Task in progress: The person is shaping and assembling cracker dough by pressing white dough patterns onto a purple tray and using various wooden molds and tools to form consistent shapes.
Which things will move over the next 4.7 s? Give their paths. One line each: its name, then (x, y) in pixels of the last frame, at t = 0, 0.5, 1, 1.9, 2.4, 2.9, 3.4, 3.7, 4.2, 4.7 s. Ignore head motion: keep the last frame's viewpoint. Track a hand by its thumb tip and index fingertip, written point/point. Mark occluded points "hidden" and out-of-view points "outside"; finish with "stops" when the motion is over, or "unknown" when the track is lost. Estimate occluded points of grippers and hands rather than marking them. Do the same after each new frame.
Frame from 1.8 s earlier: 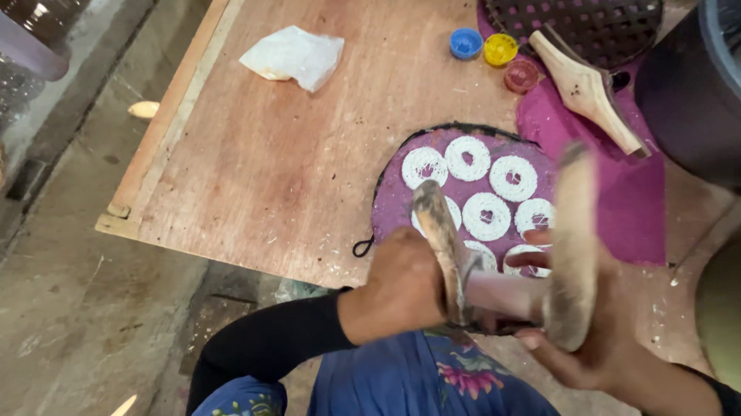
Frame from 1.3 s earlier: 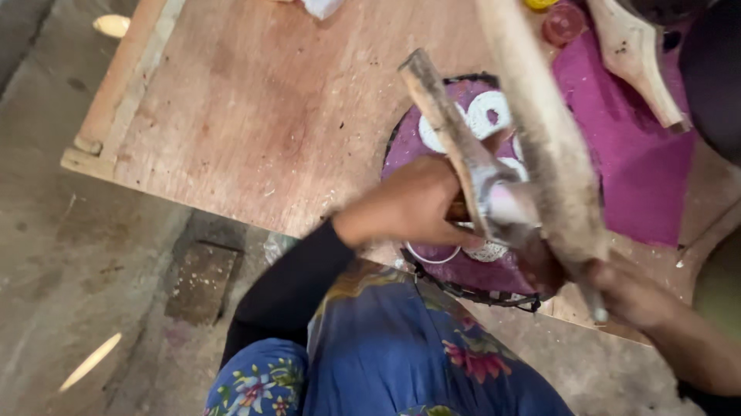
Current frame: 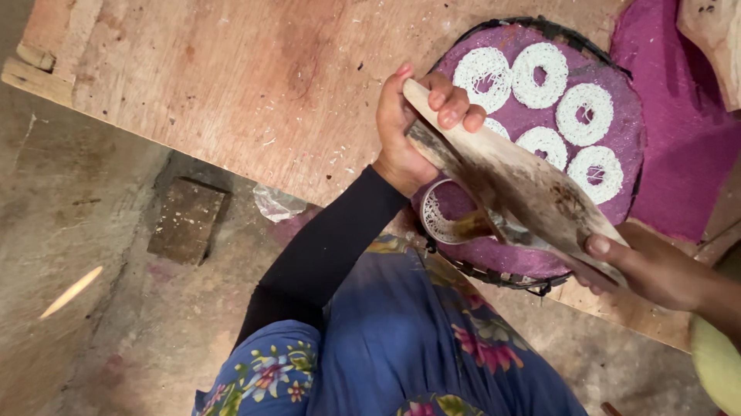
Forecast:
wooden press base with gold barrel: (492, 214) (455, 198) (486, 180) (282, 120) (300, 40) (315, 50) (318, 12) stops
weathered wooden press plunger: (527, 191) (491, 173) (541, 170) (278, 62) outside (347, 50) outside stops
dark wooden press base with black barrel: outside outside outside outside outside outside outside (594, 114) (533, 152) (510, 142)
pale wooden press plunger: (716, 35) (716, 35) (716, 35) (716, 35) (716, 35) (716, 35) outside (647, 113) (573, 141) (547, 133)
white plastic ring mold: (449, 213) (449, 213) (449, 213) (449, 213) outside outside stops
left hand: (404, 43)/(427, 96) (361, 37)/(388, 88) (383, 26)/(472, 40) (339, 112)/(300, 69) (332, 75)/(329, 52) (315, 79)/(308, 42) (509, 149)/(500, 33) outside outside/(494, 14) outside/(442, 33)
right hand: (586, 239)/(588, 267) (538, 234)/(559, 264) (580, 239)/(578, 236) (480, 251)/(470, 159) (697, 175)/outside (700, 88)/outside outside/(724, 133) (694, 175)/(628, 172) (599, 171)/(586, 225) (572, 171)/(578, 210)

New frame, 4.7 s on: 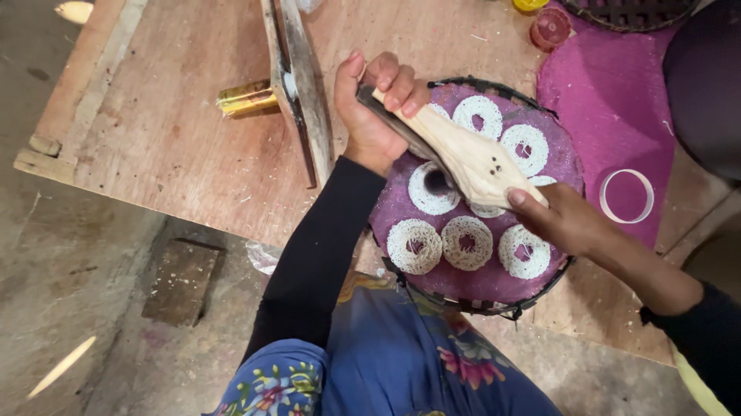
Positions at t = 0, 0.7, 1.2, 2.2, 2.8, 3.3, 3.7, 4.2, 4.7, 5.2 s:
dark wooden press base with black barrel: (446, 171) (421, 114) (559, 224) outside outside outside outside outside outside outside
pale wooden press plunger: (480, 162) (509, 135) (636, 180) outside outside outside outside outside outside outside
left hand: (357, 58)/(377, 94) (508, 197)/(519, 135) (548, 173)/(554, 162) outside outside outside outside outside outside outside
right hand: (515, 193)/(533, 227) (571, 189)/(562, 185) (727, 46)/outside outside outside outside outside outside outside outside

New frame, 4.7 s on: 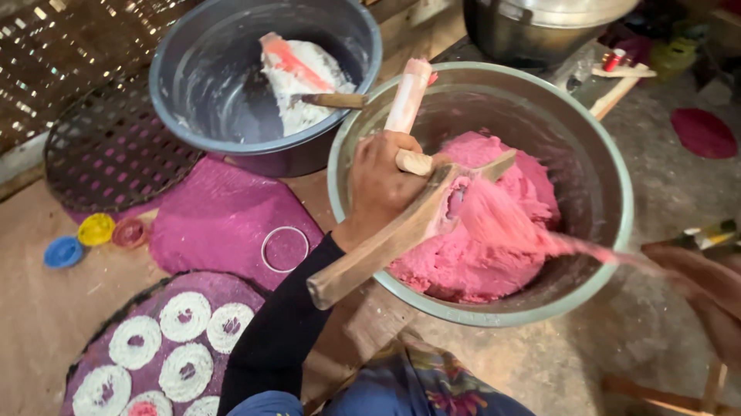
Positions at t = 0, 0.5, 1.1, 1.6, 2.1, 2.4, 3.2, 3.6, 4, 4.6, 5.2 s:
dark wooden press base with black barrel: (446, 206) (454, 197) (460, 216) (444, 185) (241, 177) (241, 249) outside outside outside outside outside
pale wooden press plunger: (405, 133) (422, 119) (427, 136) (390, 135) (382, 156) (405, 272) (283, 406) outside (210, 329) outside outside
wooden-handled dough spatula: (602, 254) (540, 234) (526, 232) (527, 239) (532, 234) (550, 236) hidden hidden hidden hidden hidden
left hand: (450, 174)/(442, 164) (466, 170)/(461, 154) (472, 188)/(467, 171) (427, 143)/(394, 152) (356, 163)/(327, 135) (334, 185)/(316, 155) outside outside outside outside outside
right hand: (683, 292)/(652, 249) (585, 272)/(565, 232) (565, 262)/(535, 219) (545, 260)/(553, 242) (555, 240)/(550, 240) (510, 244)/(501, 222) outside/(269, 332) outside (278, 398)/(269, 392) outside/(279, 412) outside/(278, 415)

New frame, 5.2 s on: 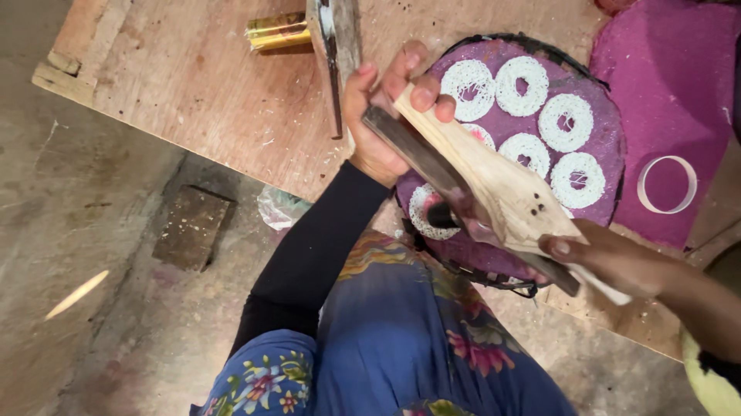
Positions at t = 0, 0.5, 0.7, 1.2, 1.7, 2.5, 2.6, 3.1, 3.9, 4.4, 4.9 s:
dark wooden press base with black barrel: (461, 202) (518, 199) (525, 205) (529, 200) outside (734, 56) outside outside (568, 192) (503, 190) (501, 196)
pale wooden press plunger: (509, 196) (587, 201) (575, 204) (584, 212) outside outside outside outside (627, 203) (555, 189) (547, 191)
round purple-lined woven tray: (512, 162) (512, 162) (512, 162) (512, 162) (512, 154) (494, 164) (494, 173) (557, 153) (535, 157) stops
left hand: (368, 67)/(405, 73) (450, 38)/(489, 66) (474, 56)/(500, 79) (496, 40)/(569, 56) (551, 292)/(566, 272) (442, 260)/(432, 272) (428, 255)/(424, 261) (437, 108)/(438, 116) outside (443, 24)/(480, 61) (428, 39)/(461, 59)
right hand: (546, 242)/(531, 258) (616, 266)/(588, 255) (601, 256)/(578, 250) (591, 266)/(581, 254) outside/(720, 205) outside/(674, 108) outside/(694, 140) outside/(725, 261) (648, 296)/(577, 267) (586, 233)/(564, 254) (563, 229)/(573, 262)

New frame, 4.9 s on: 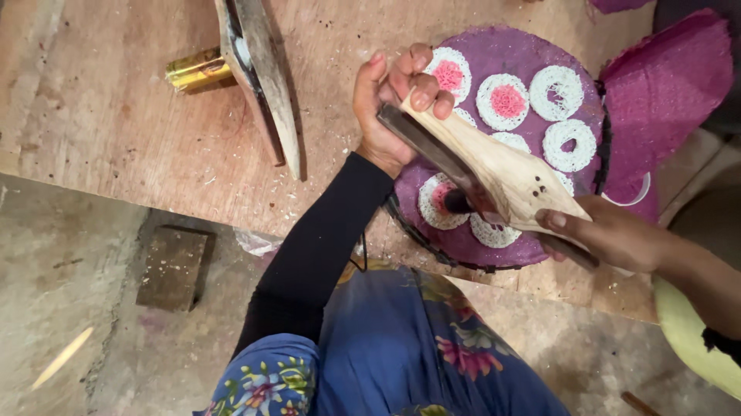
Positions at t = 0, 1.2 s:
dark wooden press base with black barrel: (472, 191) (540, 186)
pale wooden press plunger: (515, 179) (586, 190)
left hand: (373, 50)/(409, 64) (506, 36)/(545, 52)
right hand: (539, 213)/(555, 242) (592, 234)/(589, 245)

